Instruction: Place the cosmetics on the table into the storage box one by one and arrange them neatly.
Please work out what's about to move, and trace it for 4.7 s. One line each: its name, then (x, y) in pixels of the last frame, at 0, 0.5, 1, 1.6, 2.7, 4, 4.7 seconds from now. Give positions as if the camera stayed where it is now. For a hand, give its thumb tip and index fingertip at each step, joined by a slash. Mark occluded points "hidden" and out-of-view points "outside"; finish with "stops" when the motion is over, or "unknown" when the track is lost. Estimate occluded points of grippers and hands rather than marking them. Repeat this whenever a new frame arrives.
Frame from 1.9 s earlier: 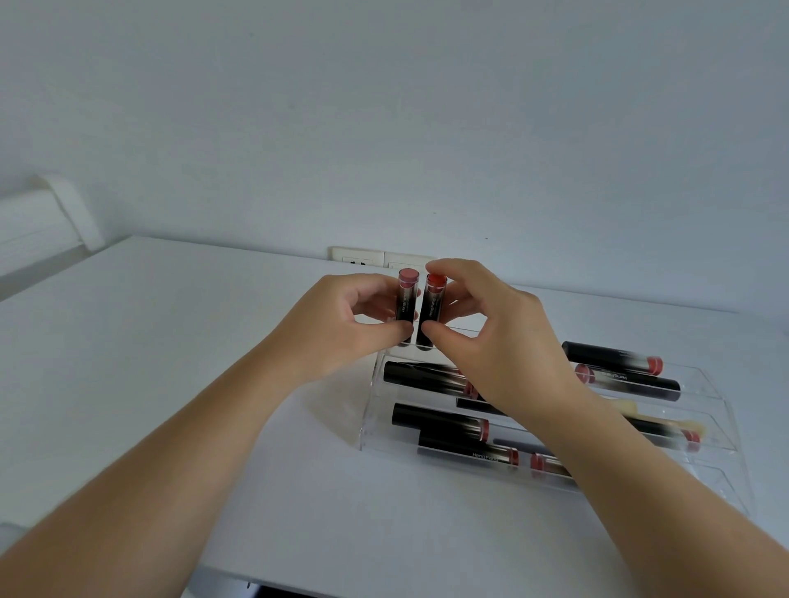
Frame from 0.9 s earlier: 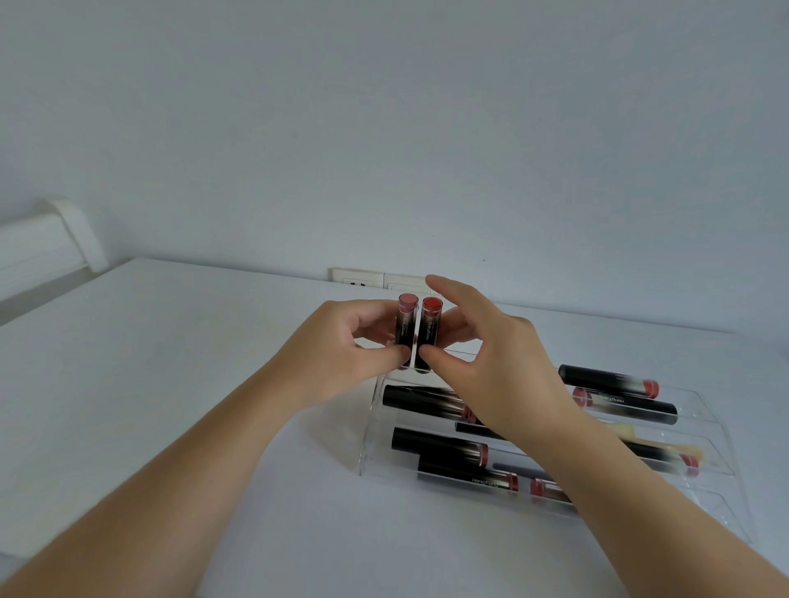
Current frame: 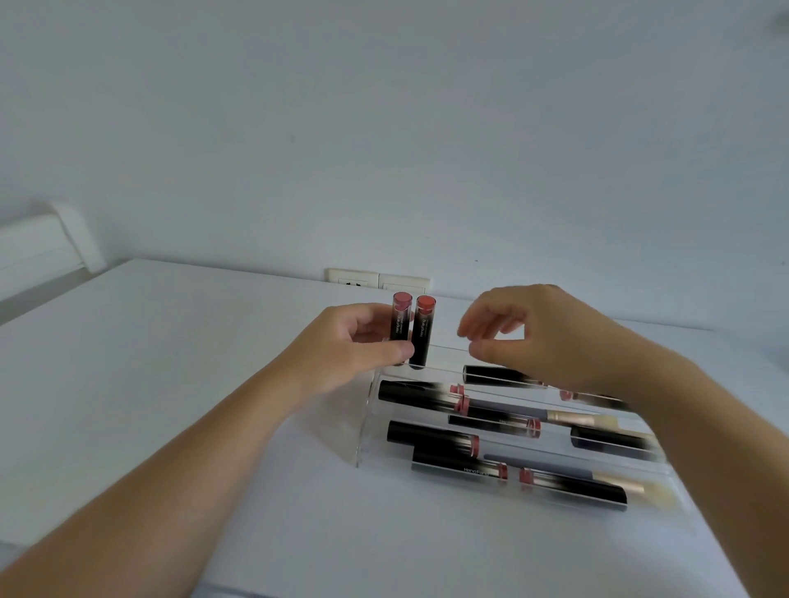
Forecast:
black lipstick with dusty pink end: (503, 376) (503, 376) (491, 366) (505, 335) (506, 336) (477, 341) (472, 339)
left hand: (409, 351)/(417, 320) (414, 358)/(423, 335) (426, 351)/(436, 331) (423, 351)/(433, 338) (428, 358)/(432, 343) (425, 360)/(430, 334) (426, 361)/(431, 333)
right hand: (469, 344)/(458, 339) (473, 363)/(446, 372) (475, 367)/(449, 367) (496, 318)/(465, 293) (526, 352)/(509, 344) (487, 331)/(454, 322) (462, 333)/(458, 306)

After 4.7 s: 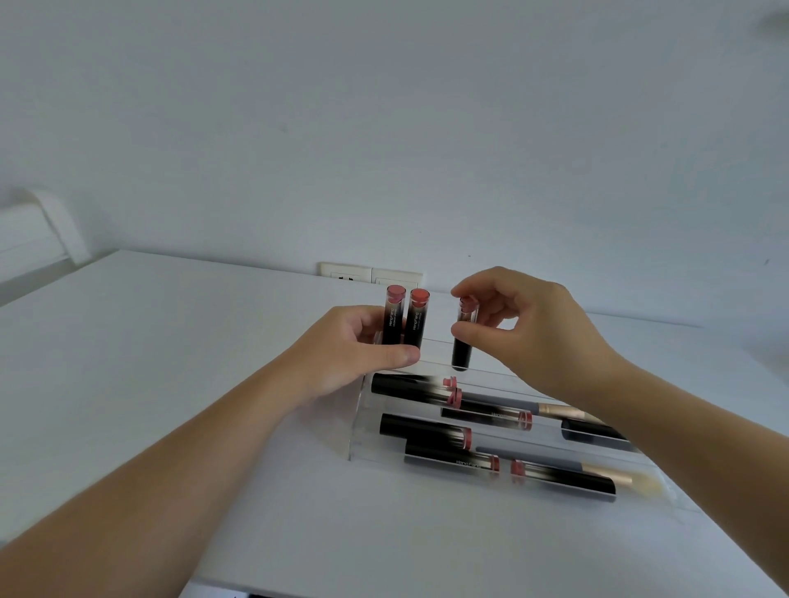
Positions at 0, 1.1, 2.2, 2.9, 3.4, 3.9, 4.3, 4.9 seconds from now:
black lipstick with dusty pink end: (465, 333) (439, 329) stops
black lipstick with coral red end: (606, 372) (606, 372) (606, 372) (586, 370) (570, 334) (553, 331) (563, 283) (549, 268)
right hand: (455, 327)/(451, 300) (427, 337)/(428, 266) (428, 345)/(434, 259) (548, 372)/(526, 356) (539, 305)/(529, 283) (548, 291)/(564, 299) (573, 267)/(550, 283) (545, 282)/(520, 284)

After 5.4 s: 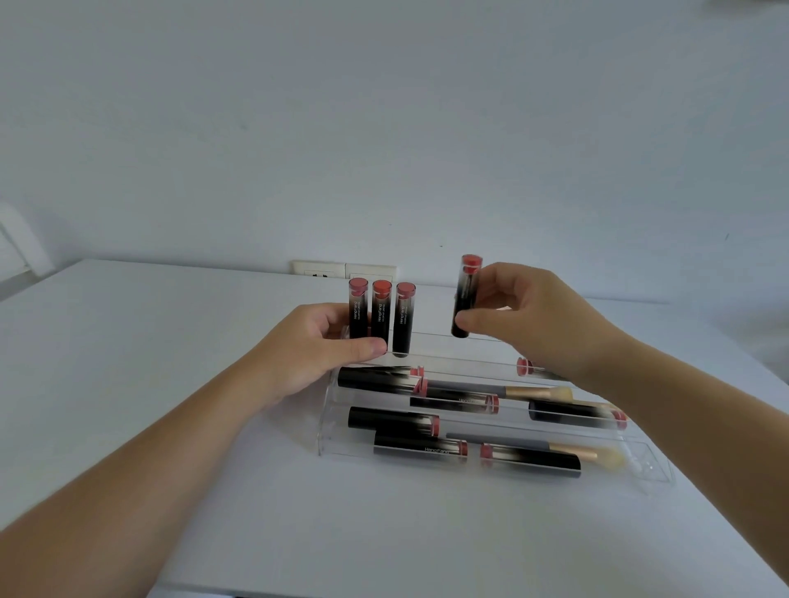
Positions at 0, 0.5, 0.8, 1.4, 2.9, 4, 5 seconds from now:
black lipstick with coral red end: (466, 296) (438, 308) (431, 322) (425, 321) (431, 315) stops
black lipstick with rose pink end: (387, 370) (387, 370) (387, 370) (387, 370) (394, 375) (340, 350) (336, 360)
black lipstick with muted red end: (535, 369) hidden hidden hidden (583, 382) hidden hidden
left hand: (383, 347)/(390, 321) (384, 346)/(390, 321) (385, 347)/(391, 319) (385, 346)/(393, 319) (396, 394)/(419, 364) (340, 350)/(343, 307) (334, 355)/(345, 313)
right hand: (458, 316)/(454, 302) (438, 332)/(436, 309) (432, 340)/(426, 324) (425, 338)/(421, 322) (531, 353)/(495, 360) (516, 305)/(489, 329) (393, 365)/(411, 367)

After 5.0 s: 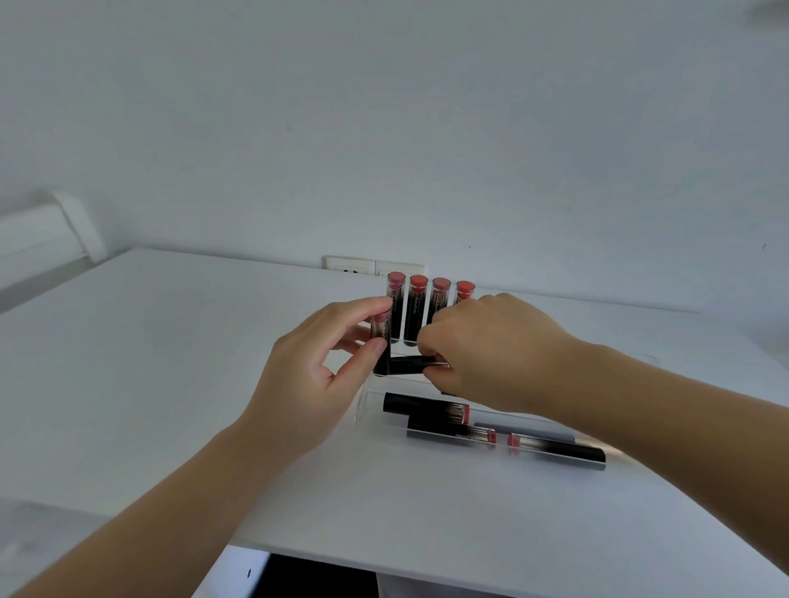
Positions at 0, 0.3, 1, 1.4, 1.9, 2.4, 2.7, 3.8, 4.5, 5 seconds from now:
black lipstick with rose pink end: (381, 344) (386, 349) (387, 350) (391, 348) (405, 334) stops
black lipstick with coral pink end: (419, 364) (431, 367) (472, 369) (472, 370) hidden hidden hidden (426, 340) (414, 346) (411, 345)
black lipstick with muted red end: hidden hidden hidden hidden hidden hidden hidden (486, 340) (438, 348) (433, 349)
left hand: (373, 342)/(387, 303) (380, 348)/(395, 310) (375, 350)/(391, 315) (382, 351)/(394, 304) (511, 371)/(548, 355) (474, 365)/(524, 359) (452, 348)/(492, 359) (431, 334)/(433, 310) (420, 337)/(418, 317) (418, 350)/(413, 310)
right hand: (426, 356)/(442, 359) (437, 359)/(439, 351) (496, 373)/(495, 358) (514, 357)/(517, 352) (557, 325)/(534, 335) (562, 329)/(540, 342) (560, 330)/(539, 344) (479, 320)/(483, 305) (446, 327)/(435, 321) (438, 337)/(428, 317)

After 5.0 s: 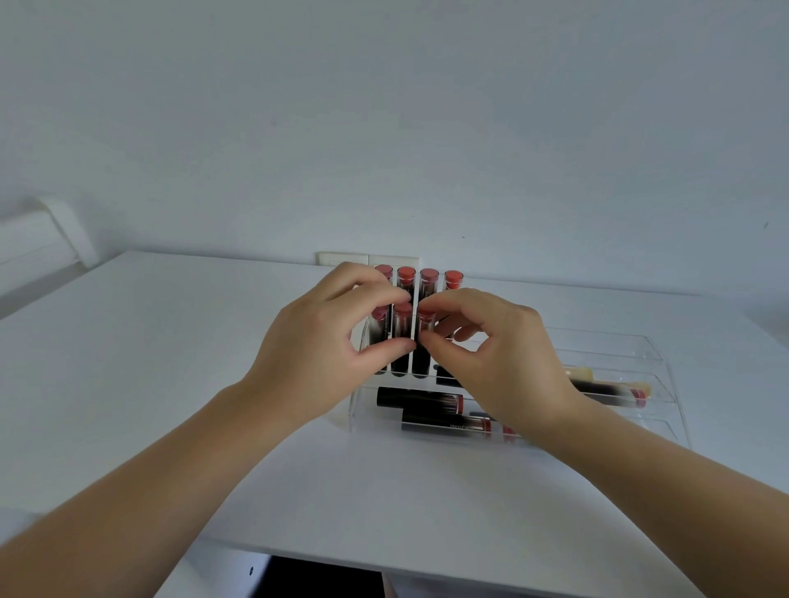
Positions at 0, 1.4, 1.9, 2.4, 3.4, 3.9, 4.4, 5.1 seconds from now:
left hand: (408, 345)/(401, 304) (380, 339)/(386, 301) (386, 335)/(390, 286) (393, 328)/(398, 303) (403, 340)/(399, 306) (400, 340)/(398, 307) (401, 339)/(398, 308) (400, 339)/(395, 302)

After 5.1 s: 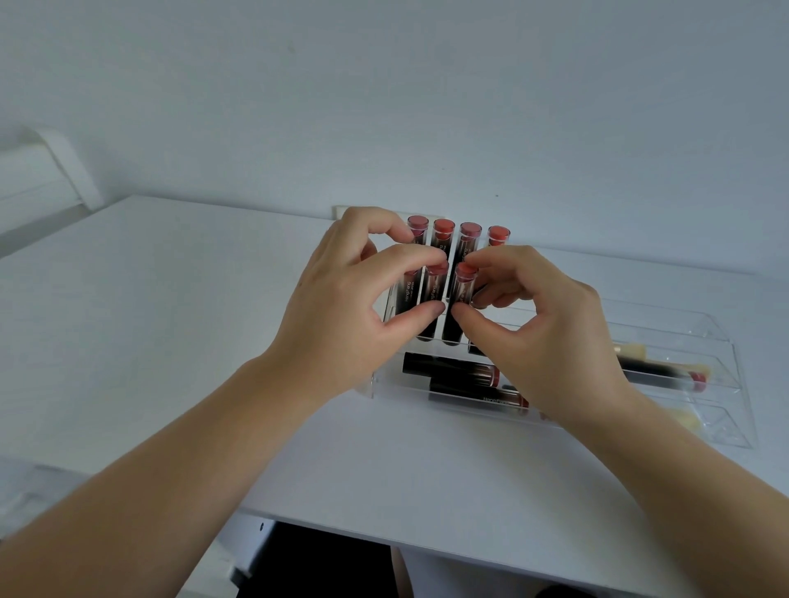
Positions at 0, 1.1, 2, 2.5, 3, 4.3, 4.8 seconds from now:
left hand: (431, 301)/(428, 259) (437, 286)/(430, 255) (434, 282)/(426, 250) (444, 301)/(431, 255) (444, 299)/(431, 251) (431, 295)/(428, 253) (433, 294)/(428, 249)

